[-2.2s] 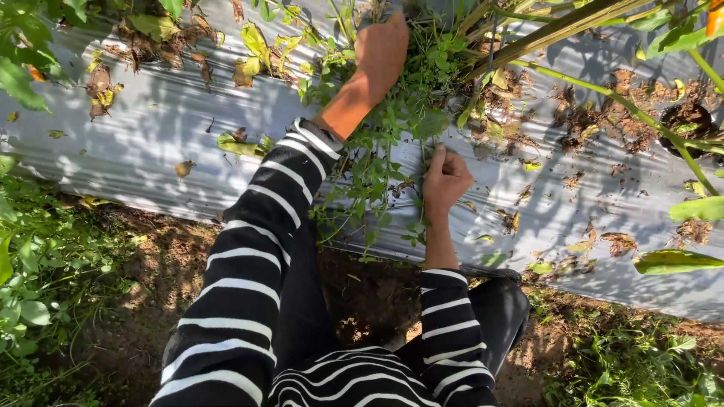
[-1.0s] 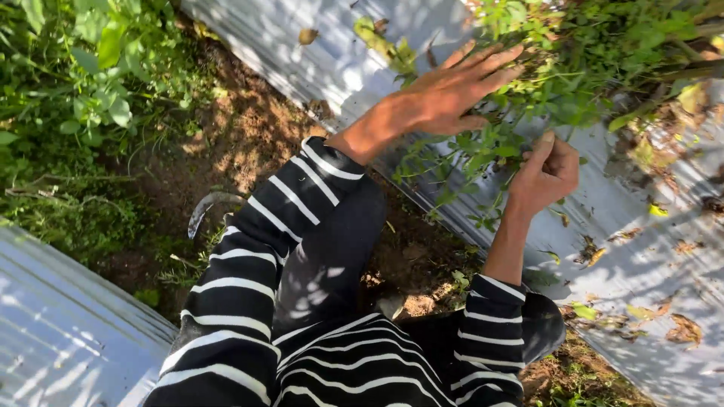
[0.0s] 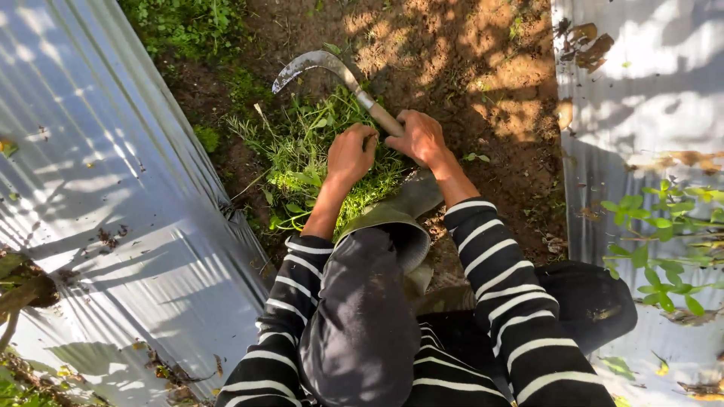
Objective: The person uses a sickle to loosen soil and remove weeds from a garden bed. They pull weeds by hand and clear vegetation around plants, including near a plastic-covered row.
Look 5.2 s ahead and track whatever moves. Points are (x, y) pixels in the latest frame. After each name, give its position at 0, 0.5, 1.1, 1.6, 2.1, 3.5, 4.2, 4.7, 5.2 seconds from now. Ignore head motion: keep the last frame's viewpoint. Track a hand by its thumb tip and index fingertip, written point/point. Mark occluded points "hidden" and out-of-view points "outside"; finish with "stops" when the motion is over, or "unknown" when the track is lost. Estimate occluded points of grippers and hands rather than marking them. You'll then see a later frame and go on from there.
curved sickle with wooden handle: (356, 90) outside outside outside outside outside outside outside outside
bunch of leafy green weeds: (679, 237) (679, 237) (679, 237) outside outside outside outside outside outside
left hand: (375, 137)/(377, 133) (437, 115)/(436, 104) outside outside outside outside outside outside outside
right hand: (387, 141)/(398, 122) (504, 98)/(513, 89) outside outside outside outside outside outside outside

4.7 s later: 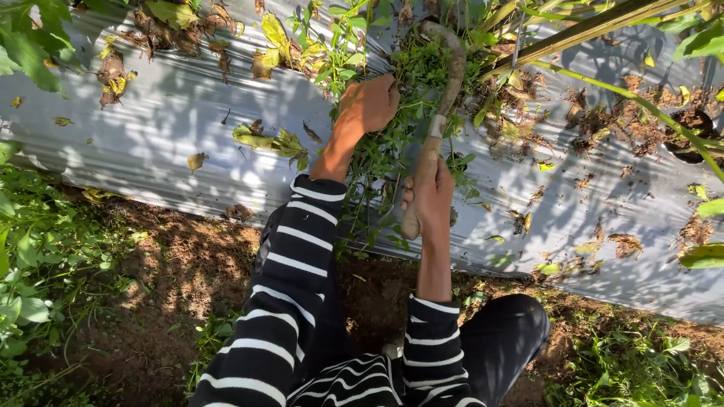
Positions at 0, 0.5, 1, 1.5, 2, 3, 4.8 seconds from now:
curved sickle with wooden handle: (440, 116) (441, 145) (476, 119) (465, 105) (475, 109) (450, 131) (497, 159)
bunch of leafy green weeds: (398, 119) (405, 115) (429, 112) (426, 109) (432, 106) (419, 119) (427, 99)
left hand: (393, 90)/(391, 80) (398, 94)/(394, 93) (431, 96)/(427, 99) (427, 92)/(425, 92) (431, 103)/(429, 100) (433, 116)/(428, 101) (416, 58)/(417, 36)
right hand: (432, 163)/(429, 158) (427, 193)/(429, 183) (464, 168)/(469, 154) (459, 155)/(472, 141) (460, 162)/(473, 151) (434, 175)/(437, 170) (467, 209)/(483, 192)

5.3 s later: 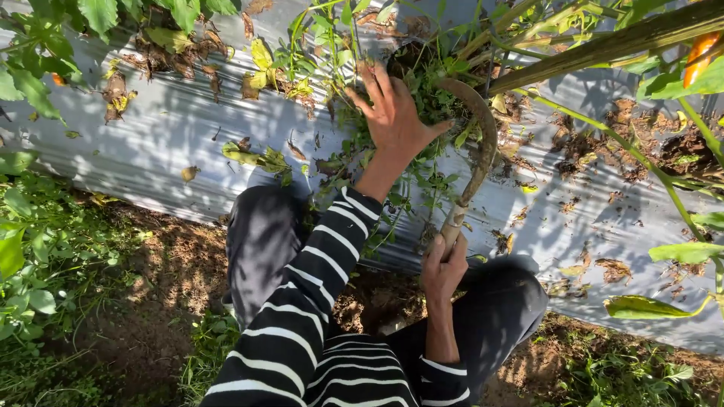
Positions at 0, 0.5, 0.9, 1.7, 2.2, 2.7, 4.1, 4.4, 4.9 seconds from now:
curved sickle with wooden handle: (465, 197) (459, 203) (444, 185) (437, 175) (457, 167) (465, 176) (436, 165) (439, 171) (435, 174)
bunch of leafy green weeds: (409, 141) (392, 157) (386, 149) (383, 153) (387, 154) (375, 129) (369, 141) (368, 129) (375, 123)
left hand: (452, 123)/(393, 85) (370, 150)/(386, 138) (388, 125)/(379, 116) (385, 141)/(387, 117) (386, 138)/(378, 109) (363, 67)/(367, 55) (380, 102)/(367, 75) (362, 77)/(361, 70) (378, 57)/(363, 45)
right hand: (437, 244)/(456, 227) (434, 249)/(449, 234) (426, 231)/(429, 218) (440, 214)/(440, 208) (462, 204)/(461, 206) (447, 229)/(461, 211) (426, 218)/(446, 197) (427, 223)/(447, 203) (441, 224)/(460, 201)

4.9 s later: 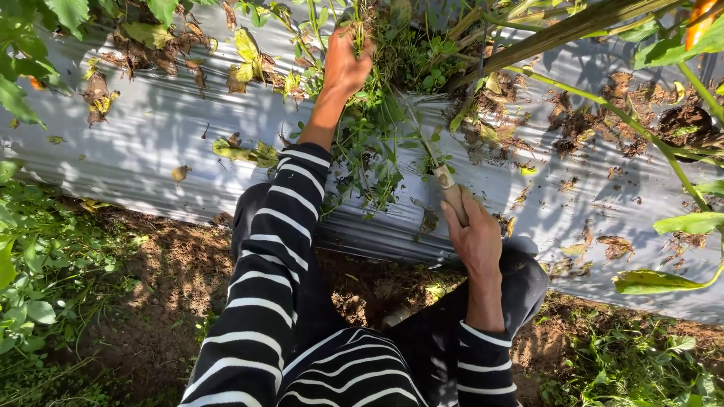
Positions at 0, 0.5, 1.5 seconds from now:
curved sickle with wooden handle: (436, 162) (443, 148) (488, 193)
bunch of leafy green weeds: (371, 113) (370, 109) (374, 172)
left hand: (371, 44)/(355, 33) (359, 52)/(344, 41) (407, 130)/(398, 69)
right hand: (444, 212)/(462, 187) (467, 192)/(483, 168) (469, 234)/(474, 228)

